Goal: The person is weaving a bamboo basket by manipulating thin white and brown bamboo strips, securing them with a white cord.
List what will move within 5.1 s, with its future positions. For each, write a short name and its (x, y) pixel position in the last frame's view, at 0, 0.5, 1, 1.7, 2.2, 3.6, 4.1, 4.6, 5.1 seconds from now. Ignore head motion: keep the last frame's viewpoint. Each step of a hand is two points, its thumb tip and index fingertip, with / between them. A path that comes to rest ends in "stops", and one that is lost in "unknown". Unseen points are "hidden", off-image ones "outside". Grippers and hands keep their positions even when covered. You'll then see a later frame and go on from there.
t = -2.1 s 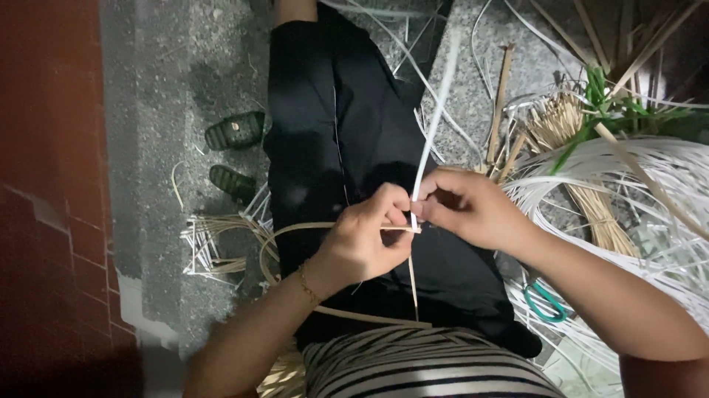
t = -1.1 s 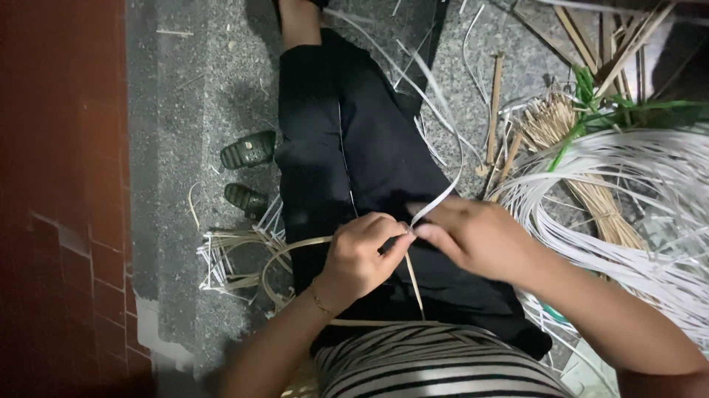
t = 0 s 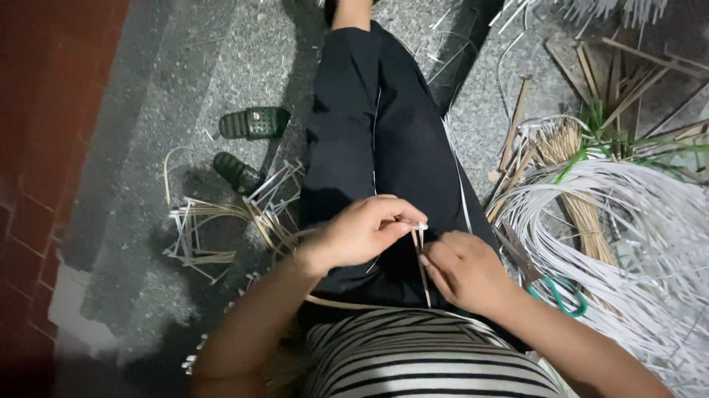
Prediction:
bent bamboo strip frame: (413, 230) (421, 226) (418, 228) (416, 229) (407, 224) (400, 218) (394, 238) (332, 164) (346, 180)
white binding strip: (422, 245) (424, 243) (433, 228) (422, 224) (481, 216) (429, 250) (416, 198) (433, 156) (362, 187)
left hand: (413, 226)/(420, 222) (420, 223)/(425, 220) (413, 225)/(420, 221) (407, 231)/(410, 226) (405, 218)/(404, 216) (396, 218)/(396, 209) (389, 234)/(389, 223) (313, 143)/(318, 148) (337, 182)/(350, 179)
right hand: (423, 263)/(430, 257) (427, 267)/(433, 259) (433, 254)/(444, 253) (411, 239)/(409, 236) (561, 261)/(563, 256) (435, 292)/(416, 286) (425, 179)/(418, 188) (587, 205)/(583, 192) (385, 200)/(385, 222)

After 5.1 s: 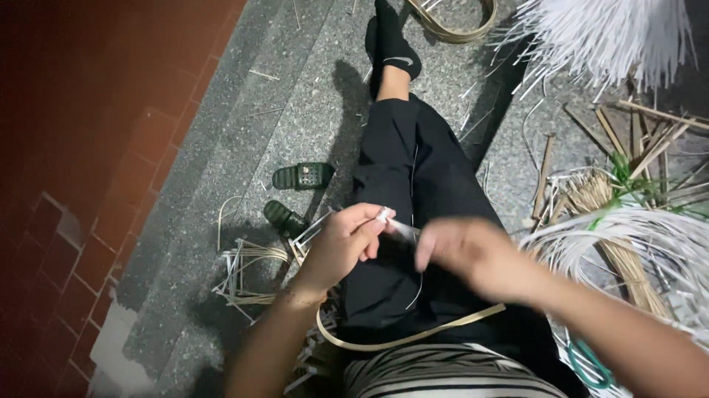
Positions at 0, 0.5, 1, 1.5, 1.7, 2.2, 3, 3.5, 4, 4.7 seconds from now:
bent bamboo strip frame: (390, 222) (393, 237) (407, 249) (411, 260) (403, 241) (406, 247) (407, 235) (409, 243) (404, 261) (419, 273)
white binding strip: (404, 229) (389, 252) (408, 239) (424, 231) (422, 257) (420, 270) (415, 246) (411, 268) (434, 251) (413, 255)
left hand: (382, 223)/(394, 221) (383, 239)/(379, 235) (396, 249)/(394, 243) (401, 266)/(399, 257) (396, 245)/(390, 244) (395, 252)/(394, 253) (399, 245)/(393, 252) (390, 242)/(393, 239) (394, 262)/(381, 260) (407, 272)/(402, 270)
right hand: (425, 241)/(425, 262) (412, 263)/(401, 252) (422, 240)/(428, 244) (441, 213)/(437, 226) (452, 284)/(444, 289) (452, 295)/(440, 299) (428, 263)/(434, 267) (437, 290)/(425, 287) (431, 246)/(411, 241) (416, 263)/(418, 267)

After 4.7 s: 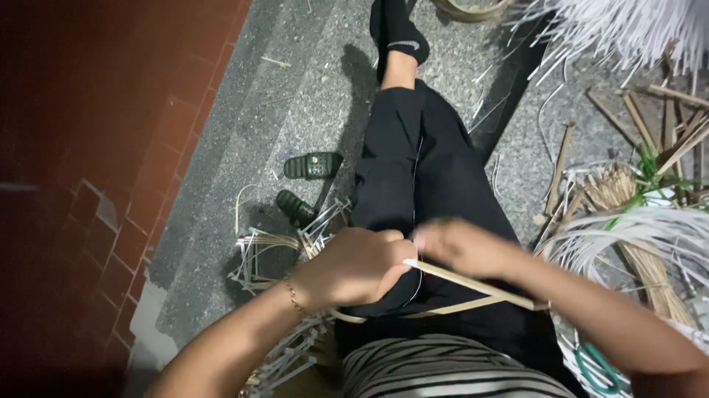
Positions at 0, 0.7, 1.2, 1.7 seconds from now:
bent bamboo strip frame: (421, 266) (410, 245) (416, 245) (417, 251)
white binding strip: (417, 248) (442, 246) (425, 268) (459, 214)
left hand: (408, 266)/(403, 263) (399, 251)/(389, 251) stops
right hand: (422, 255)/(424, 259) (454, 248)/(444, 249) (448, 278)/(434, 278) (516, 206)/(503, 203)

